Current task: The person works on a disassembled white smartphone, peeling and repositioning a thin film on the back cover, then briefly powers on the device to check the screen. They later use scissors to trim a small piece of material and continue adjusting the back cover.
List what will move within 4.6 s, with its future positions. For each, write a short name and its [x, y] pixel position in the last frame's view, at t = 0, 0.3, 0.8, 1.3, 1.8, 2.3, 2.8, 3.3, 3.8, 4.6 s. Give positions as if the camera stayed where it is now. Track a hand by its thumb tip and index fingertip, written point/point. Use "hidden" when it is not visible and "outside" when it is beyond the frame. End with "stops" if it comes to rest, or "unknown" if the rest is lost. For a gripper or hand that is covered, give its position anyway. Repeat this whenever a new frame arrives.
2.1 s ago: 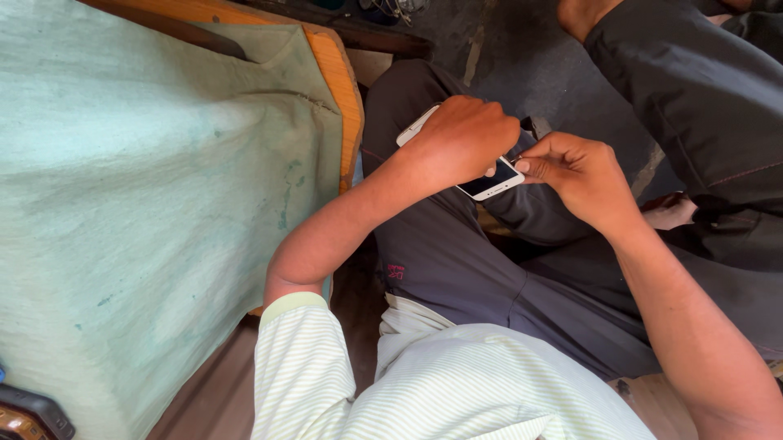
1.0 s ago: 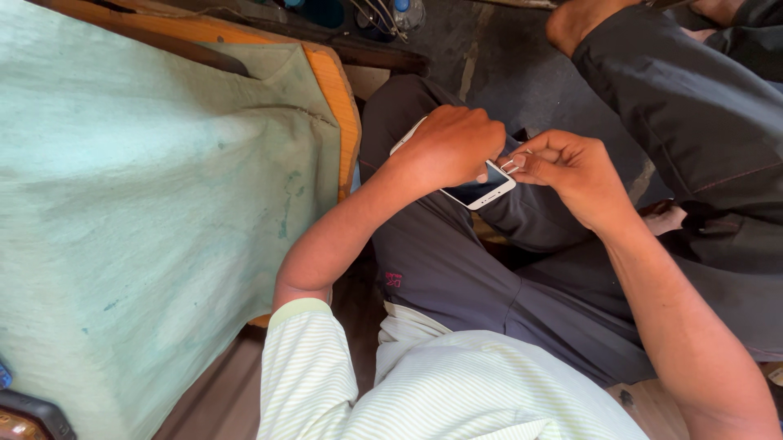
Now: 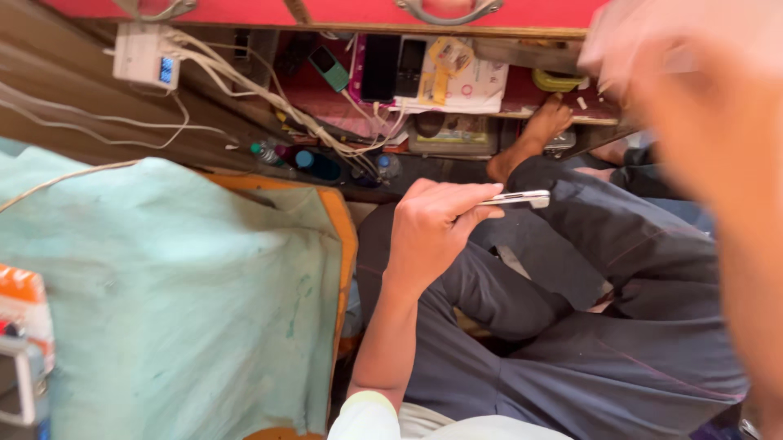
white smartphone: [504, 199] [560, 198] [586, 192] [582, 208] [583, 203] [587, 198] [580, 193] [550, 191] [571, 208] [548, 219]
left hand: [496, 211]/[495, 190] [552, 203]/[557, 182] [559, 196]/[572, 172] [556, 205]/[580, 186] [554, 209]/[557, 182] [521, 189]/[530, 172] [536, 211]/[540, 164] [513, 185]/[504, 172] [557, 215]/[552, 199] [548, 221]/[536, 189]

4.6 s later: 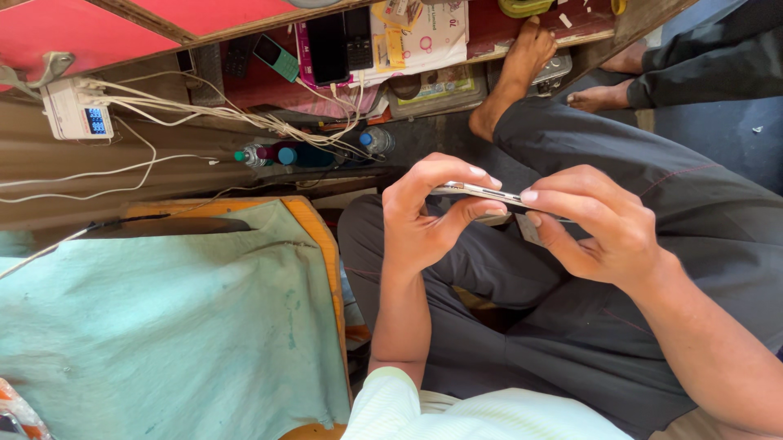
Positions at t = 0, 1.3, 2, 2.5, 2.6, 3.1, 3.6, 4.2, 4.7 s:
white smartphone: [502, 200] [508, 229] [508, 230] [508, 231] [508, 231] [509, 232] [507, 232] stops
left hand: [501, 204]/[476, 173] [500, 215]/[499, 186] [505, 214]/[504, 187] [506, 216]/[504, 189] [506, 216]/[504, 189] [506, 217]/[502, 192] [507, 217]/[503, 192] [505, 220]/[502, 196] [510, 224]/[513, 198]
right hand: [536, 211]/[535, 194] [523, 218]/[478, 195] [527, 219]/[479, 189] [526, 220]/[479, 196] [525, 221]/[480, 199] [525, 220]/[477, 193] [523, 222]/[478, 189] [525, 224]/[479, 198] [527, 218]/[484, 205]

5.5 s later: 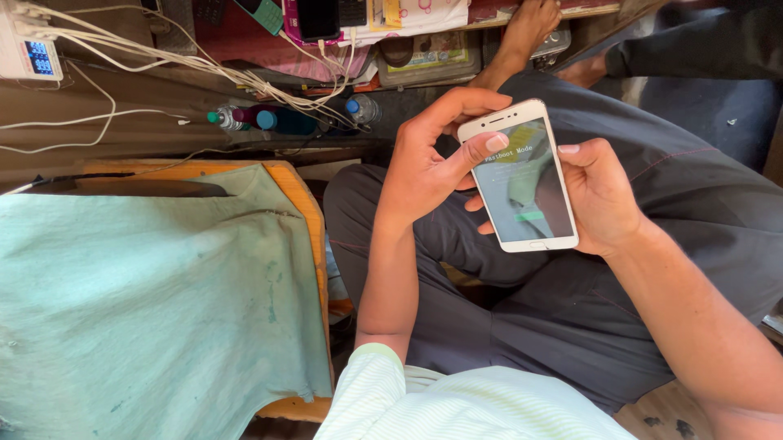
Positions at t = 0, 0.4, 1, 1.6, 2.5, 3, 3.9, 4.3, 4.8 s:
white smartphone: [519, 178] [519, 179] [517, 177] [515, 168] [521, 167] [558, 129] [563, 130] [567, 132] [569, 134]
left hand: [502, 140]/[502, 103] [504, 140]/[502, 104] [503, 137]/[502, 101] [493, 126]/[491, 94] [503, 135]/[503, 92] [592, 189]/[537, 56] [587, 186]/[543, 66] [591, 189]/[547, 66] [593, 190]/[550, 68]
right hand: [556, 148]/[483, 150] [559, 148]/[484, 151] [552, 155]/[483, 148] [554, 150]/[488, 141] [564, 140]/[493, 136] [605, 130]/[570, 88] [613, 125]/[572, 88] [621, 124]/[574, 83] [621, 124]/[573, 87]

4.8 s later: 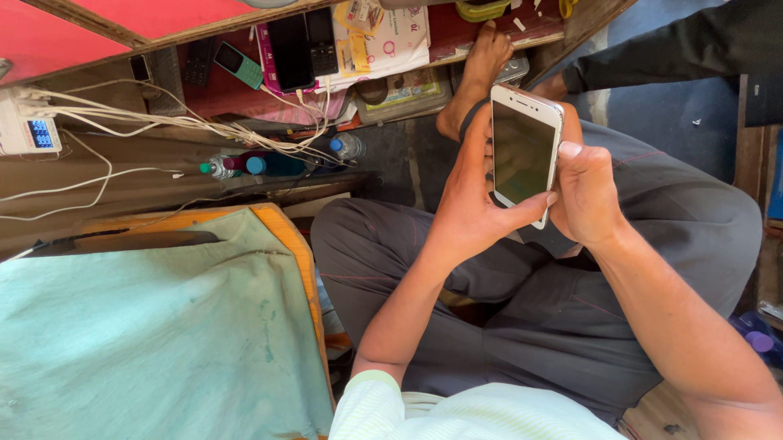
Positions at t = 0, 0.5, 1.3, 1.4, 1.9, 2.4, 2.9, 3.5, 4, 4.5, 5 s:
white smartphone: [524, 155] [518, 153] [515, 153] [514, 154] [469, 119] [477, 130] [511, 119] [569, 127] [529, 140] [447, 146] [374, 213]
maroon leaf-patterned bag: hidden [144, 255] [144, 255] [144, 255] [144, 255] [144, 255] [177, 309] [390, 313] [355, 291] [346, 272] [339, 289]
left hand: [551, 203]/[497, 100] [549, 201]/[494, 100] [545, 199]/[488, 101] [546, 199]/[488, 100] [496, 141]/[436, 94] [405, 201]/[334, 167] [86, 378]/[26, 423] [405, 300]/[396, 291] [323, 271]/[309, 274] [341, 261]/[309, 256] [398, 257]/[283, 171]
right hand: [567, 142]/[522, 113] [564, 142]/[520, 115] [556, 150]/[520, 110] [554, 148]/[520, 111] [512, 171]/[497, 122] [511, 174]/[491, 132] [547, 172]/[527, 120] [606, 155]/[589, 162] [560, 197]/[545, 143] [483, 205]/[469, 155] [434, 267]/[410, 208]

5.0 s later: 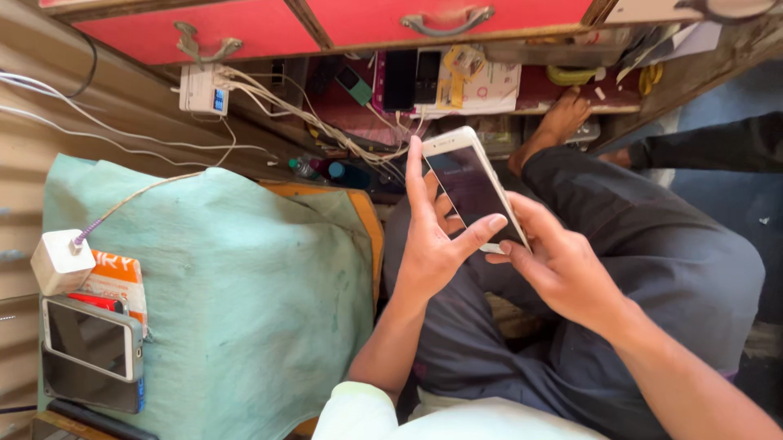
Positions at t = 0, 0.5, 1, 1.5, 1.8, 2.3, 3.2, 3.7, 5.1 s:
white smartphone: [473, 189] [523, 128] [514, 142] [522, 158] [533, 163] [542, 167] [555, 178] [571, 191] [502, 319]
maroon leaf-patterned bag: [401, 285] [399, 307] [396, 334] stops
left hand: [492, 220]/[412, 143] [531, 138]/[468, 78] [532, 152]/[467, 93] [551, 171]/[483, 109] [562, 177]/[498, 112] [569, 189]/[512, 114] [584, 215]/[527, 123] [597, 234]/[550, 135] [518, 360]/[482, 268]
right hand: [509, 248]/[499, 196] [585, 199]/[564, 153] [585, 207]/[560, 173] [576, 204]/[562, 173] [580, 198]/[567, 175] [580, 192]/[570, 172] [581, 188]/[580, 163] [598, 171]/[589, 151] [527, 287]/[508, 275]

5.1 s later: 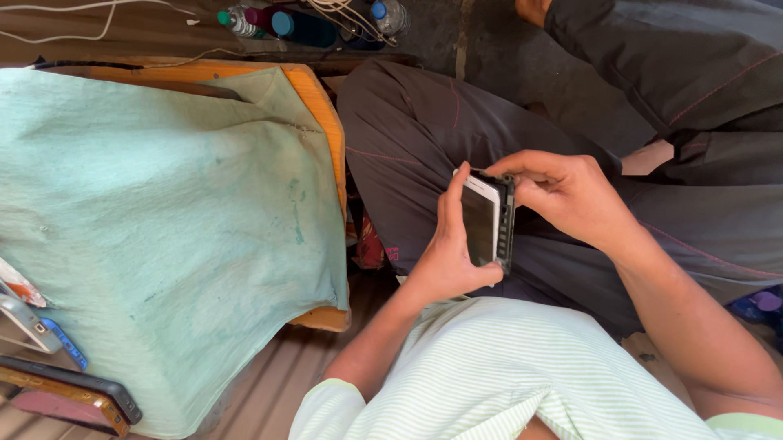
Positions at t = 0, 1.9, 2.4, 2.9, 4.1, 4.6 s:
phone back cover: [505, 225] [543, 165] [555, 166] [574, 162] [612, 106] [601, 113]
right hand: [514, 184]/[492, 170] [624, 96]/[594, 78] [645, 98]/[616, 77] [678, 96]/[650, 68] [685, 90]/[700, 46] [672, 103]/[673, 70]

